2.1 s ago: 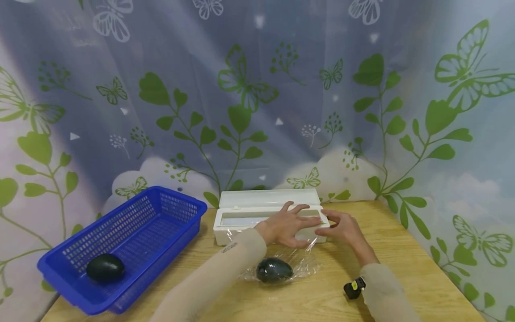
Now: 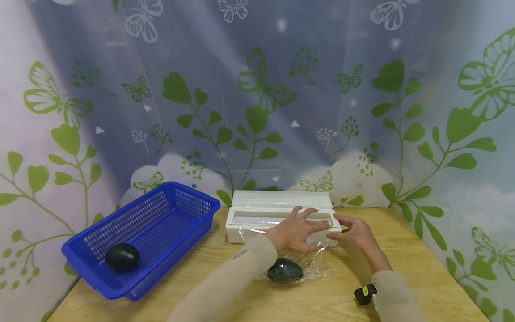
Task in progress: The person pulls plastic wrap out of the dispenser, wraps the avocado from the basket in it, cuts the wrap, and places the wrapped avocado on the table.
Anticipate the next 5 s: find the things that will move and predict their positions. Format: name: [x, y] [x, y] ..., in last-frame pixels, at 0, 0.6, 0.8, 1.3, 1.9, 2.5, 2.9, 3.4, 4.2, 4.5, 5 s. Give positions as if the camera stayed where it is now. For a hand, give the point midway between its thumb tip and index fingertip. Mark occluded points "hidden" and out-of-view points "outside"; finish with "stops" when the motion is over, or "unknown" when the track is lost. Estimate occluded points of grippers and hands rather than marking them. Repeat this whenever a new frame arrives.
small green cutter slider: hidden hidden hidden [329, 222] [330, 222] [319, 222] [311, 223] [299, 223] [291, 223] stops
left hand: [321, 231] [318, 230] [315, 229] [317, 227] [320, 228] [310, 228] [304, 228] [293, 228] [285, 229] stops

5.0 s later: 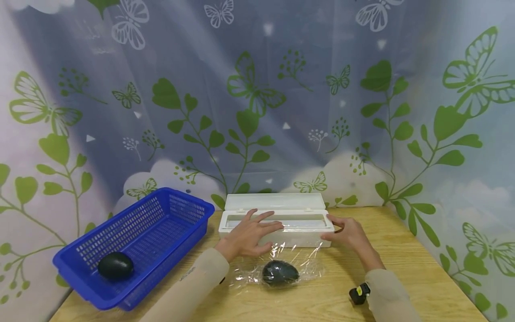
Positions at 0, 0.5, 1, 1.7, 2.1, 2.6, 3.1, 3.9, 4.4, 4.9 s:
dark green avocado: [280, 274] [280, 274] [280, 274] [280, 274] [280, 274] [280, 274] [280, 274] [280, 274] [280, 274] [282, 285]
sheet of clear plastic wrap: [279, 260] [279, 260] [279, 260] [279, 260] [279, 260] [279, 260] [279, 260] [279, 260] [278, 261] [279, 275]
small green cutter slider: [282, 225] [270, 225] [252, 225] [250, 224] [231, 224] [226, 223] [226, 223] [224, 225] stops
left hand: [277, 230] [266, 229] [249, 229] [248, 228] [231, 228] [227, 228] [229, 227] [234, 223] [254, 233] [275, 253]
right hand: [321, 221] [321, 221] [320, 221] [321, 221] [320, 220] [321, 221] [321, 221] [327, 214] [308, 219] [296, 236]

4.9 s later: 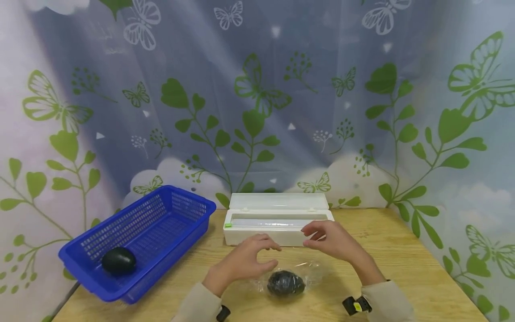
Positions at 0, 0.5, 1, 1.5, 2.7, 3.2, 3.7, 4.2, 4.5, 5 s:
sheet of clear plastic wrap: [286, 271] [288, 282] [289, 287] [284, 286] [272, 277] [268, 290] [267, 292] [265, 279] [267, 282] [282, 279]
left hand: [279, 252] [280, 265] [281, 264] [272, 256] [266, 250] [268, 254] [254, 268] [246, 242] [265, 256] [281, 271]
right hand: [300, 235] [294, 243] [294, 250] [294, 272] [281, 276] [283, 279] [283, 280] [282, 278] [282, 275] [287, 271]

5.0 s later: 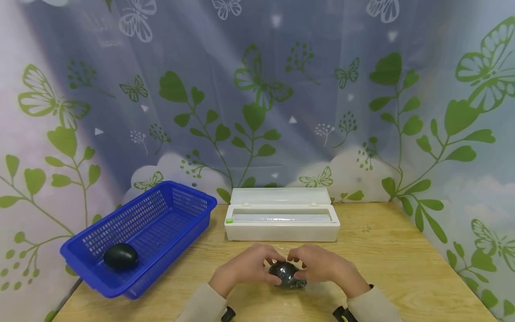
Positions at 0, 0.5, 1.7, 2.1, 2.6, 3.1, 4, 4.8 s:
dark green avocado: [286, 274] [282, 272] [280, 259] [283, 259] [277, 269] [276, 269] [278, 272] [278, 273]
sheet of clear plastic wrap: [284, 275] [282, 272] [281, 261] [285, 265] [278, 275] [277, 276] [278, 281] [277, 282]
left hand: [283, 266] [278, 266] [270, 237] [269, 247] [273, 250] [272, 252] [274, 257] [274, 258]
right hand: [288, 267] [284, 267] [280, 252] [284, 253] [283, 261] [277, 256] [277, 261] [279, 264]

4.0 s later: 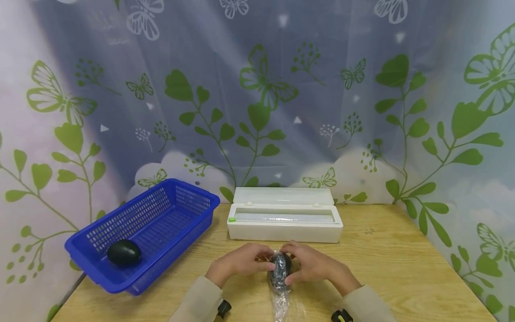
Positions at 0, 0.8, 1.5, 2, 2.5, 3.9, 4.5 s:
dark green avocado: [280, 272] [281, 273] [280, 272] [281, 261] [278, 257] [279, 244] [277, 252]
sheet of clear plastic wrap: [280, 281] [279, 282] [278, 281] [281, 276] [277, 270] [277, 251] [276, 254]
left hand: [276, 257] [276, 258] [275, 260] [276, 253] [273, 250] [274, 235] [272, 239]
right hand: [280, 261] [281, 264] [280, 265] [279, 257] [277, 253] [283, 230] [282, 241]

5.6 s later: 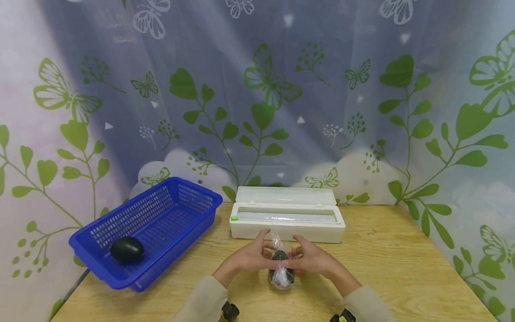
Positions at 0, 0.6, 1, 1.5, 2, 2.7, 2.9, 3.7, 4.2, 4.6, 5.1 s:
left hand: [275, 240] [278, 240] [281, 252] [279, 256] [277, 256] [277, 259] [276, 259] [275, 257] [274, 255] stops
right hand: [286, 243] [283, 243] [282, 248] [282, 249] [280, 252] [280, 253] [280, 254] [282, 258] [283, 258] [283, 257] [281, 251]

